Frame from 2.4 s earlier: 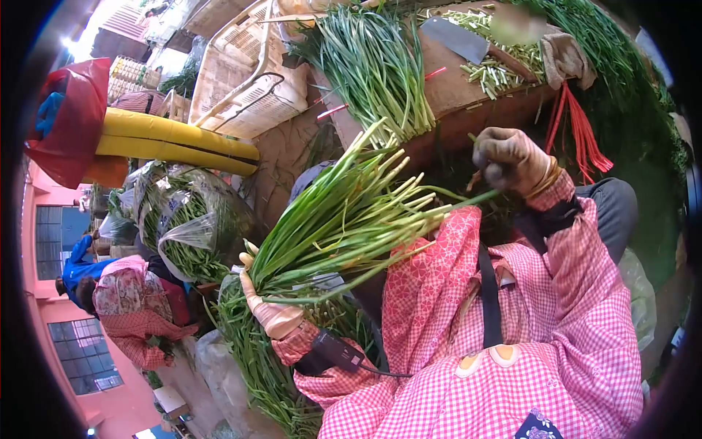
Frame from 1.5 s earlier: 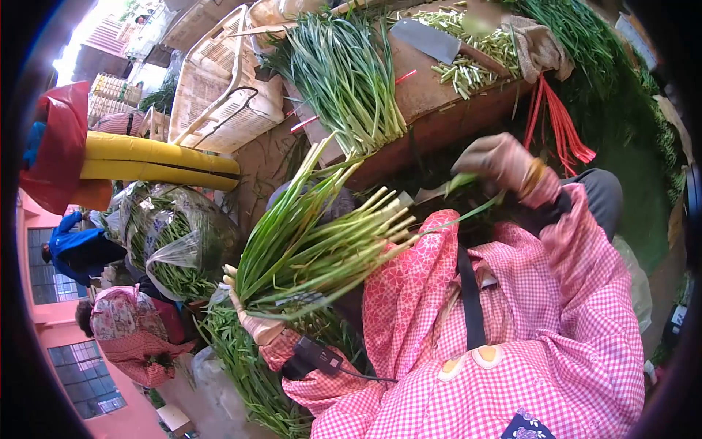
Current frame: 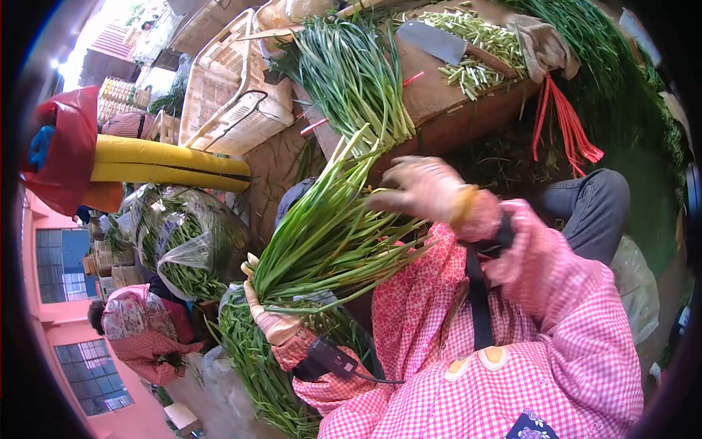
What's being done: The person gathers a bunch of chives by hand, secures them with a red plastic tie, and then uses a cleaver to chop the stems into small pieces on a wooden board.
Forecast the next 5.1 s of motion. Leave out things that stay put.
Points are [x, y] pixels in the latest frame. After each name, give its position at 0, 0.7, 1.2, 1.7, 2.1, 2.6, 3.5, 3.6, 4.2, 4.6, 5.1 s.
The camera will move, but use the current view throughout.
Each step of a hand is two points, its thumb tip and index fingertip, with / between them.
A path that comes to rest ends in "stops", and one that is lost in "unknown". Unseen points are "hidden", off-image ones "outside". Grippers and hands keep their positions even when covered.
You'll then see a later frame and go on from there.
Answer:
bunch of green chives: [320, 244] [321, 247] [324, 246] [320, 248] [320, 246] [320, 246] [315, 237] [309, 238] [299, 237] [305, 239] [307, 237]
left hand: [246, 284]/[238, 265] [253, 287]/[249, 269] [252, 285]/[246, 269] [241, 289]/[236, 272] [250, 284]/[246, 268] [247, 286]/[239, 268] [246, 282]/[250, 266] [240, 283]/[237, 268] [225, 280]/[214, 259] [229, 287]/[219, 270] [234, 285]/[227, 266]
right hand: [373, 204]/[393, 187] [433, 167]/[443, 152] [425, 127]/[432, 115] [419, 125]/[413, 122] [485, 160]/[487, 146] [379, 138]/[374, 144] [466, 165]/[465, 156] [406, 216]/[404, 208] [360, 284]/[349, 265] [437, 200]/[430, 200] [380, 262]/[365, 257]

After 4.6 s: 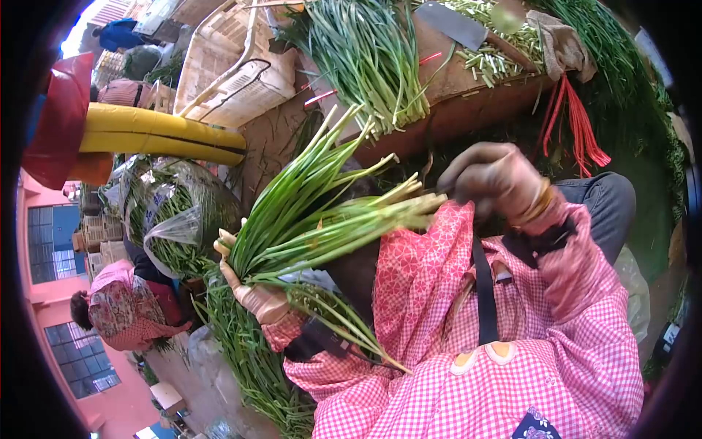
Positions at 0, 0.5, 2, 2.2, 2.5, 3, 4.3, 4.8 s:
bunch of green chives: [305, 215] [307, 214] [299, 218] [306, 225] [309, 220] [309, 222] [317, 223] [316, 224]
left hand: [219, 265]/[209, 246] [225, 264]/[218, 242] [213, 267]/[206, 243] [216, 270]/[209, 247] [224, 269]/[216, 250] [232, 270]/[226, 246] [240, 267]/[245, 249] [242, 265]/[247, 249]
right hand: [462, 182]/[452, 182] [390, 245]/[373, 239] [337, 268]/[336, 254] [400, 206]/[392, 202] [560, 143]/[553, 139] [401, 204]/[392, 195] [452, 183]/[444, 179] [396, 204]/[388, 196]

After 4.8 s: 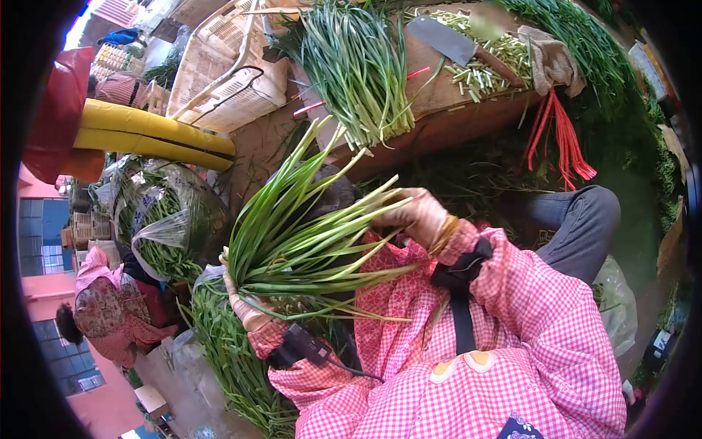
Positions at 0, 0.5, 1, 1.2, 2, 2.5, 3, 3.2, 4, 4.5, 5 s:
bunch of green chives: [301, 233] [290, 237] [267, 249] [270, 250] [242, 245] [260, 250] [255, 244] [254, 244] [256, 249] [253, 256] [256, 256]
left hand: [228, 270]/[232, 254] [216, 273]/[210, 252] [203, 275]/[203, 253] [202, 275]/[204, 252] [194, 276]/[195, 256] [198, 277]/[203, 254] [194, 276]/[199, 252] [194, 274]/[198, 250] [193, 281]/[198, 254] stops
right hand: [376, 215]/[369, 208] [387, 212]/[368, 195] [329, 256]/[320, 255] [439, 207]/[443, 210] [248, 290]/[252, 270] [443, 225]/[440, 233] [295, 262]/[289, 255] [289, 263]/[279, 254] [298, 256]/[295, 248] [292, 259]/[291, 261] [325, 316]/[330, 310]

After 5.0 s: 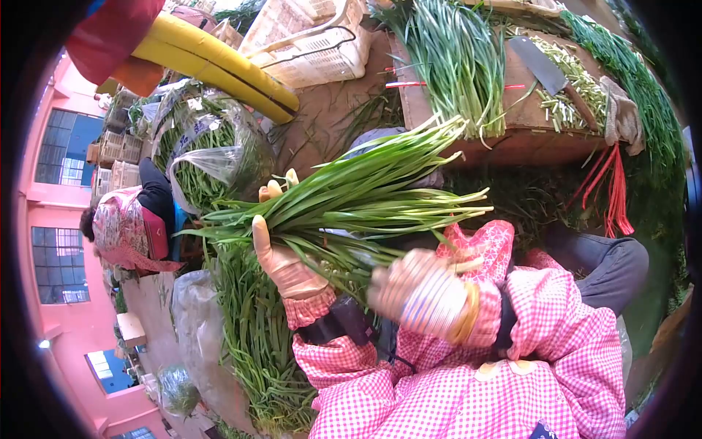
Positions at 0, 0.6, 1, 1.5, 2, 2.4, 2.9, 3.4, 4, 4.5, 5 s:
bunch of green chives: [340, 206] [323, 205] [324, 207] [314, 201] [319, 202] [293, 214] [249, 246] [239, 237] [355, 208] [370, 218] [369, 215]
left hand: [260, 219]/[265, 185] [254, 225]/[251, 192] [253, 220]/[253, 193] [253, 224]/[263, 184] [253, 220]/[269, 179] [252, 228]/[278, 179] [304, 231]/[317, 187] [310, 239]/[307, 188] [270, 221]/[256, 180] [262, 204]/[265, 154] [266, 179]/[283, 138]
right hand: [391, 290]/[396, 286] [332, 249]/[345, 235] [360, 223]/[353, 215] [313, 235]/[320, 224] [340, 241]/[352, 220] [297, 197]/[303, 197] [192, 203]/[212, 212] [98, 182]/[120, 190] [661, 133]/[629, 133] [536, 173]/[534, 154] [475, 236]/[455, 222]

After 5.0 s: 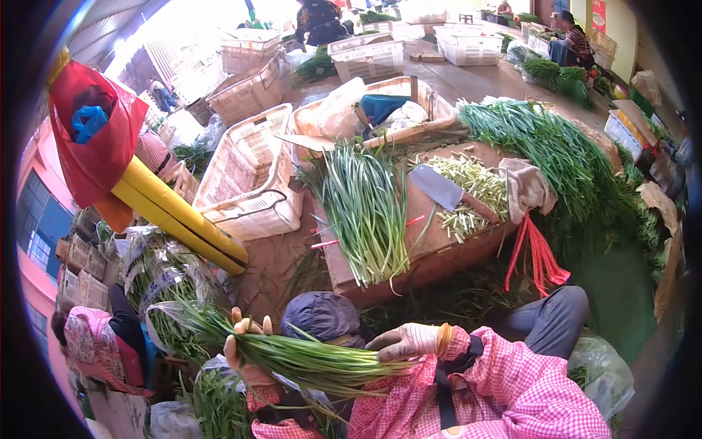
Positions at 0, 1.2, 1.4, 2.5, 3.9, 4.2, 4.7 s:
bunch of green chives: [302, 358] [297, 345] [299, 351] [279, 367] [264, 370] [272, 369] [269, 367]
left hand: [229, 338]/[235, 310] [242, 357]/[260, 330] [243, 343]/[266, 316] [227, 360]/[259, 325] [218, 362]/[249, 330] [225, 363]/[244, 338] [223, 364]/[240, 332]
right hand: [380, 359]/[371, 351] [381, 375]/[373, 371] [372, 397]/[374, 402] [362, 390]/[385, 369] [264, 368]/[259, 359] [238, 359]/[239, 351] [206, 302]/[198, 295]

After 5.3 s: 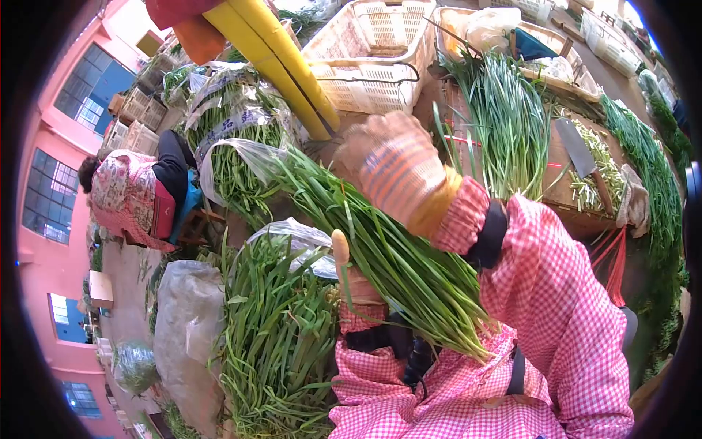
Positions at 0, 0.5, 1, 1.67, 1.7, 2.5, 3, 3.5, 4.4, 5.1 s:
bunch of green chives: [386, 250] [384, 240] [375, 256] [376, 280] [376, 281] [390, 290] [398, 284] [433, 262] [615, 151] [596, 179]
left hand: [326, 237]/[366, 217] [332, 237]/[381, 201] [328, 252]/[359, 200] [330, 249]/[337, 272] [327, 243]/[334, 269] [327, 266]/[339, 242] [335, 232]/[337, 266] [325, 184]/[348, 162] [600, 79]/[604, 89] [583, 184]/[599, 208]
right hand: [357, 168]/[362, 165] [329, 119]/[327, 115] [316, 105]/[318, 101] [398, 230]/[390, 223] [403, 221]/[393, 215] [435, 268]/[431, 262] [576, 277]/[570, 269] [497, 299]/[473, 284] [617, 227]/[597, 212] [600, 223]/[579, 234]

